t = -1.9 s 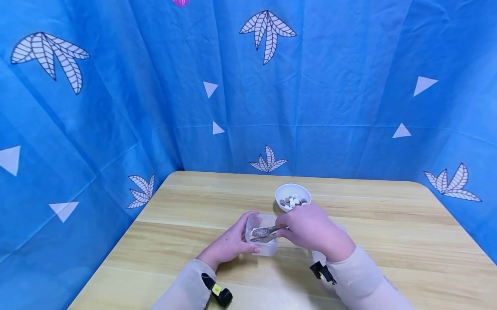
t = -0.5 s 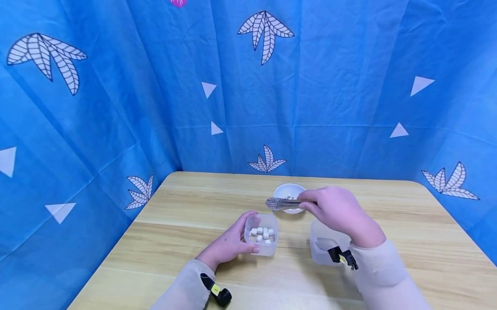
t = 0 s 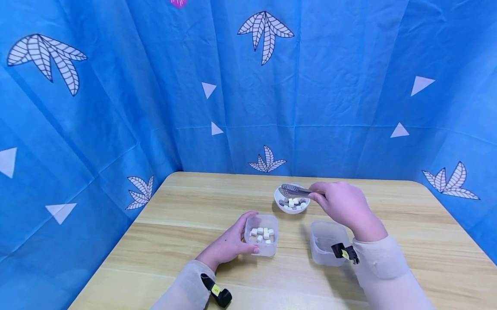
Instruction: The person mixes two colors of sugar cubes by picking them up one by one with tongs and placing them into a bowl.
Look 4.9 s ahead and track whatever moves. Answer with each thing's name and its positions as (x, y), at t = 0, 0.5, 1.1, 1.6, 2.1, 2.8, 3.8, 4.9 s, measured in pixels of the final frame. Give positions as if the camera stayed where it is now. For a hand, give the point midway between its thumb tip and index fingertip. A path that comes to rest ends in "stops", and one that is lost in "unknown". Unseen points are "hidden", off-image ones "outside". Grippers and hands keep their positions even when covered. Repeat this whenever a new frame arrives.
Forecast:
metal tongs: (297, 191) (297, 188) (278, 219) (270, 232) (267, 237) (270, 226) (301, 191) (301, 196)
brown sugar cube: hidden hidden hidden hidden (257, 239) (258, 229) (290, 192) hidden
right hand: (307, 195) (307, 193) (288, 218) (277, 233) (275, 239) (279, 226) (311, 195) (311, 197)

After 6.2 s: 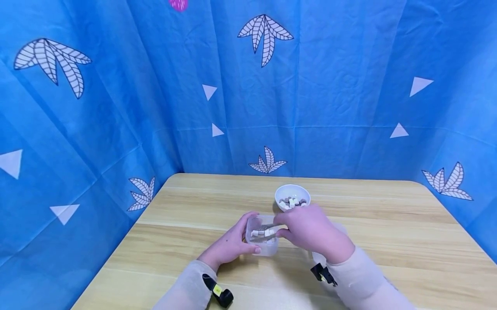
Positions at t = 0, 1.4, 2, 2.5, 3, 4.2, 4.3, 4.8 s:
metal tongs: (269, 232) (267, 232) (269, 232) (268, 231) (273, 215) (294, 197) (287, 203) (273, 229)
white sugar cube: hidden hidden hidden (258, 234) (260, 218) hidden hidden hidden
right hand: (273, 234) (273, 238) (275, 234) (273, 234) (284, 215) (305, 200) (299, 205) (280, 227)

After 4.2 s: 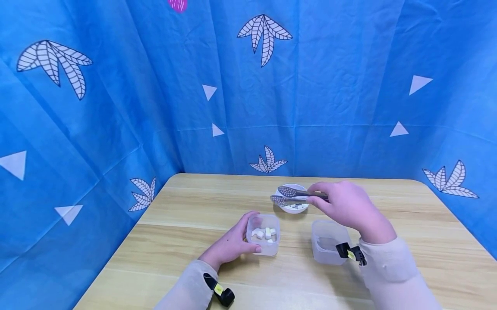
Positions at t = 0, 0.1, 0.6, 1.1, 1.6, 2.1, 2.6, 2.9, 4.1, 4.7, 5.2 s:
metal tongs: (294, 195) (287, 202) (273, 228) (268, 231) (267, 230) (274, 217) (273, 217) (274, 216) (266, 235) (284, 206) (303, 192)
white sugar cube: hidden hidden hidden hidden hidden hidden hidden hidden (257, 238) (272, 207) (292, 193)
right hand: (304, 199) (299, 204) (280, 226) (274, 235) (274, 232) (281, 218) (280, 217) (282, 217) (274, 237) (295, 207) (313, 194)

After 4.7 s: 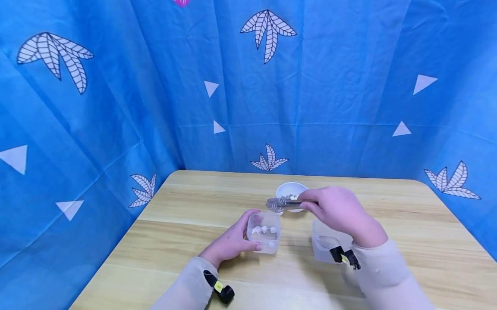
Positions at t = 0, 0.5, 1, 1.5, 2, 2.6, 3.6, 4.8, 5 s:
metal tongs: (285, 204) (304, 190) (300, 192) (292, 198) (278, 222) (270, 231) (279, 212) (305, 192) (301, 192)
white sugar cube: (273, 205) (293, 191) hidden hidden hidden hidden hidden hidden hidden
white sugar cube: hidden hidden hidden hidden hidden (262, 231) (268, 213) hidden hidden
right hand: (296, 205) (315, 193) (312, 194) (306, 200) (285, 221) (277, 232) (290, 211) (315, 194) (311, 195)

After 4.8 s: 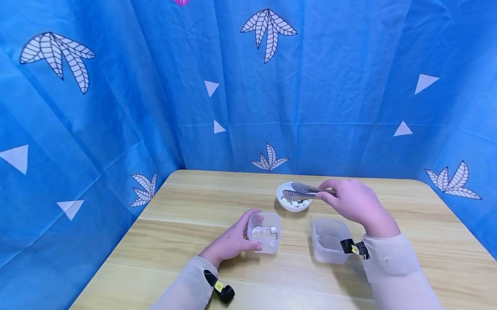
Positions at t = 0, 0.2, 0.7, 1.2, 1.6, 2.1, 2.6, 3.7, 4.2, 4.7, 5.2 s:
metal tongs: (305, 192) (301, 192) (285, 211) (276, 224) (273, 230) (272, 211) (301, 189) (306, 199) (289, 209) (275, 222) (274, 223)
white sugar cube: hidden hidden hidden hidden (269, 236) (262, 219) (290, 189) hidden hidden hidden hidden
right hand: (315, 194) (312, 195) (295, 211) (280, 223) (276, 226) (277, 211) (310, 192) (315, 200) (301, 209) (278, 222) (278, 220)

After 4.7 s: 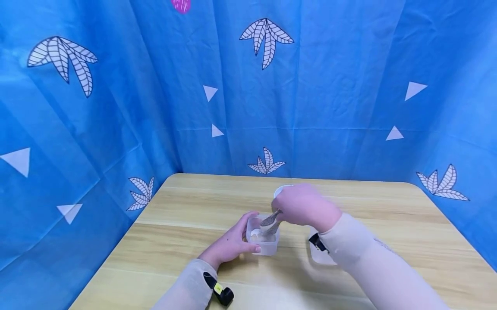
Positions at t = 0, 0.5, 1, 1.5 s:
metal tongs: (273, 221) (271, 223) (285, 191) (308, 195)
white sugar cube: (269, 230) (266, 229) (275, 192) (298, 197)
right hand: (275, 221) (275, 219) (295, 194) (317, 197)

